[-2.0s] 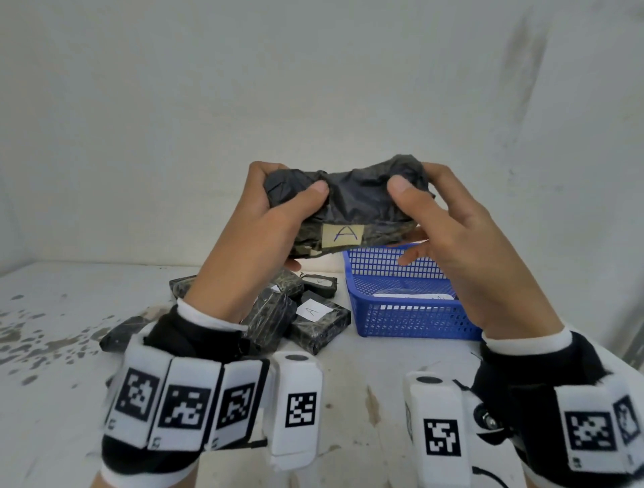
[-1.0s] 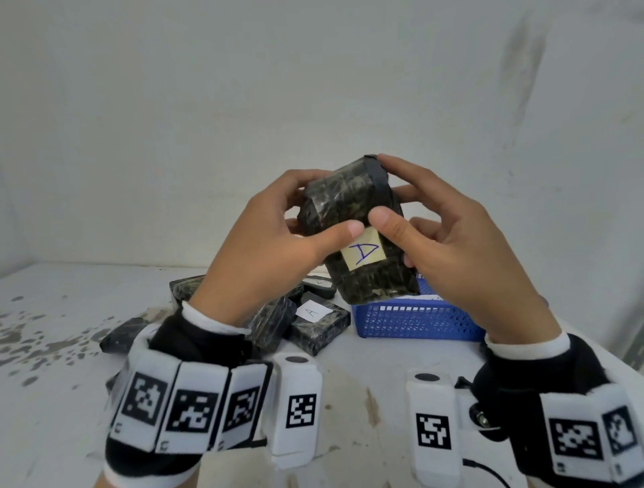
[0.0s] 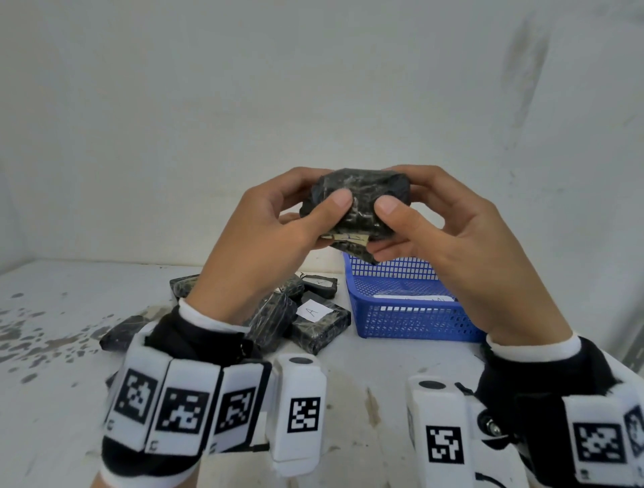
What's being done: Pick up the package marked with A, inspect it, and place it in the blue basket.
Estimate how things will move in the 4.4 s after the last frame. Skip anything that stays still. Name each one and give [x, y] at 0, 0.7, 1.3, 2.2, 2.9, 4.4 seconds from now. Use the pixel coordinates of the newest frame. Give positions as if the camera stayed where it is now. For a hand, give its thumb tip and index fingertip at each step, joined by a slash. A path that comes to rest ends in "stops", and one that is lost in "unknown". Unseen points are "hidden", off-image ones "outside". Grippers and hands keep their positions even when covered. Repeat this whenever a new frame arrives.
black wrapped package with yellow A label: [356, 209] [361, 188] [363, 220] [351, 217] [354, 220] [355, 243]
left hand: [357, 197]/[354, 188] [363, 214]/[314, 163] [374, 208]/[344, 194] [357, 199]/[339, 184] [339, 196]/[332, 198] [340, 199]/[341, 178]
right hand: [384, 207]/[374, 179] [376, 220]/[417, 128] [364, 210]/[359, 193] [383, 203]/[363, 183] [366, 201]/[364, 195] [368, 205]/[384, 168]

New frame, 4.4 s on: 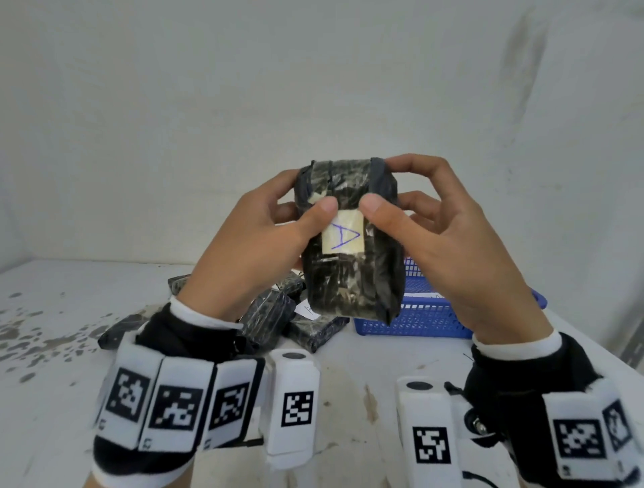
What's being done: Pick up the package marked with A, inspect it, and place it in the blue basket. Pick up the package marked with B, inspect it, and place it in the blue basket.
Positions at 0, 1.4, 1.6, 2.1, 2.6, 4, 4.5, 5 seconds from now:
black wrapped package with yellow A label: [350, 239] [456, 270] [451, 281] [407, 293] stops
small black package with red B label: [268, 318] [268, 318] [268, 318] [268, 318] [260, 299] [343, 229] [344, 237] [345, 240]
left hand: [336, 196]/[338, 175] [369, 285]/[364, 282] [370, 287]/[364, 290] [333, 277]/[326, 270] [281, 295]/[264, 290] [336, 236]/[337, 218] [336, 221]/[337, 226] [359, 221]/[340, 222]
right hand: [364, 202]/[380, 164] [443, 284]/[454, 272] [454, 291]/[456, 291] [423, 277]/[417, 281] [381, 291]/[370, 297] [360, 229]/[356, 202] [355, 239]/[351, 223] [367, 213]/[354, 221]

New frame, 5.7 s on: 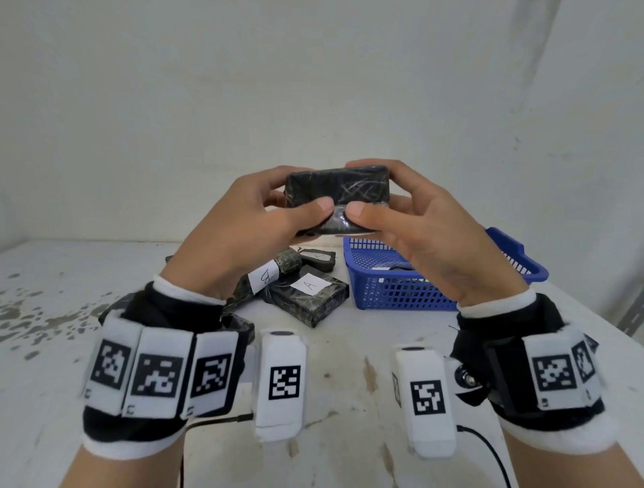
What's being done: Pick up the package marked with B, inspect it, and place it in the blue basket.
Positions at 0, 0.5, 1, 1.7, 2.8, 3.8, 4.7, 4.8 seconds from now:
left hand: [332, 207]/[334, 187] [330, 185]/[343, 186] [339, 198]/[332, 175] [334, 192]/[332, 195] [338, 191]/[329, 169] [331, 174]/[332, 180] [330, 188]/[327, 162] [329, 186]/[326, 163]
right hand: [346, 209]/[343, 171] [367, 187]/[349, 181] [363, 191]/[360, 145] [355, 194]/[349, 188] [355, 197]/[351, 171] [363, 186]/[349, 180] [349, 211]/[348, 173] [359, 206]/[347, 176]

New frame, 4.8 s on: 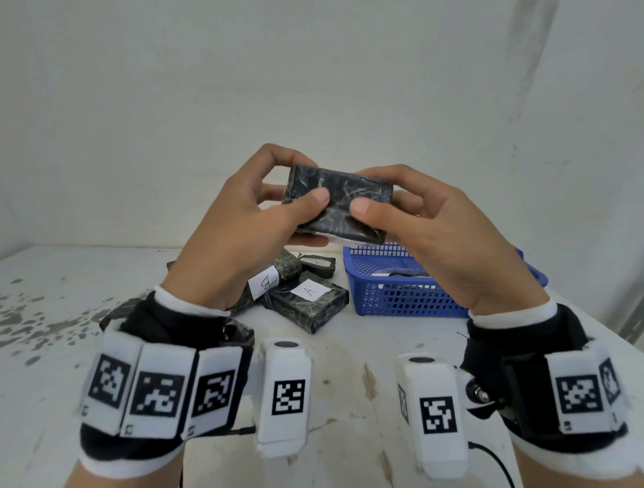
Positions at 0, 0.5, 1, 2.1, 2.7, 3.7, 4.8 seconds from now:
small black package with red B label: [338, 204] [349, 192] [326, 204] [343, 202] [339, 193] [340, 200] [338, 217]
left hand: [327, 194]/[324, 171] [346, 191]/[336, 159] [329, 173]/[328, 147] [335, 144]/[347, 178] [333, 186]/[330, 166] [350, 179]/[329, 183] [334, 168]/[334, 188]
right hand: [356, 213]/[345, 184] [378, 172]/[372, 186] [354, 207]/[343, 164] [350, 203]/[351, 174] [348, 201]/[353, 150] [361, 189]/[356, 151] [343, 188]/[346, 182]

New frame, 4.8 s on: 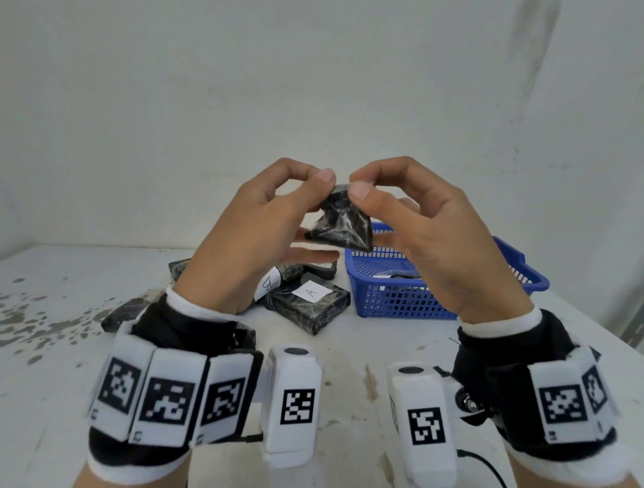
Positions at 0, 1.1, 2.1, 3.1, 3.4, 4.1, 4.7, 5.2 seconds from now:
small black package with red B label: [341, 218] [356, 210] [351, 201] [341, 217] [355, 238] [384, 244] [371, 276] hidden
long dark package with white A label: [179, 269] [179, 269] [179, 269] [179, 269] [179, 269] [179, 269] [179, 269] [218, 239]
left hand: [338, 170]/[338, 190] [350, 199]/[355, 160] [333, 172]/[331, 186] [320, 196]/[326, 190] [329, 213]/[340, 219] [353, 251]/[345, 243] [355, 260]/[343, 253] [279, 242]/[279, 251]
right hand: [347, 190]/[350, 184] [368, 186]/[381, 179] [364, 175]/[368, 186] [359, 219]/[350, 175] [371, 260]/[370, 221] [383, 243]/[393, 250] [364, 277]/[382, 269] [370, 261]/[372, 266]

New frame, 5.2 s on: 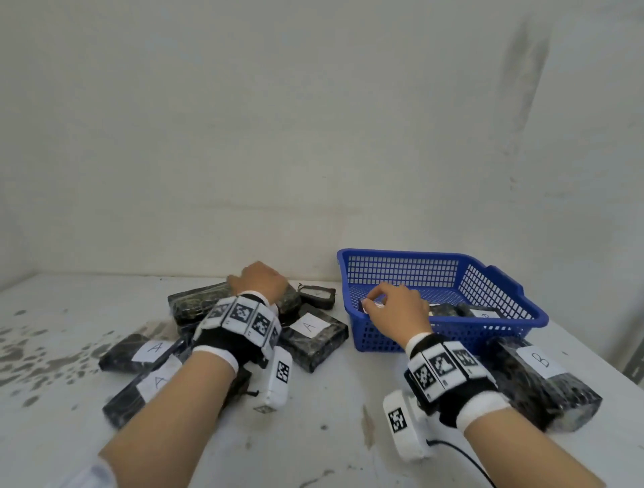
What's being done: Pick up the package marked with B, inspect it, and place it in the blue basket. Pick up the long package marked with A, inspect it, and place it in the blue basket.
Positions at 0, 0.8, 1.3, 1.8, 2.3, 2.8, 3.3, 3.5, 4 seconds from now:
long dark package with white A label: [211, 299] [226, 267] [331, 275] [344, 272] [347, 272] [351, 275] [350, 269] [344, 268] [349, 280]
left hand: [276, 276]/[277, 285] [226, 269]/[209, 286] [302, 252]/[300, 281] [293, 249]/[303, 244] [325, 265]/[312, 248] [346, 261]/[313, 239] [316, 250]/[314, 247] [296, 226]/[311, 242] [322, 229]/[307, 247]
right hand: [367, 296]/[369, 300] [360, 305]/[363, 325] [403, 255]/[402, 211] [409, 271]/[398, 227] [382, 262]/[395, 224] [357, 267]/[392, 222] [378, 246]/[389, 221] [399, 236]/[389, 227] [398, 228]/[395, 244]

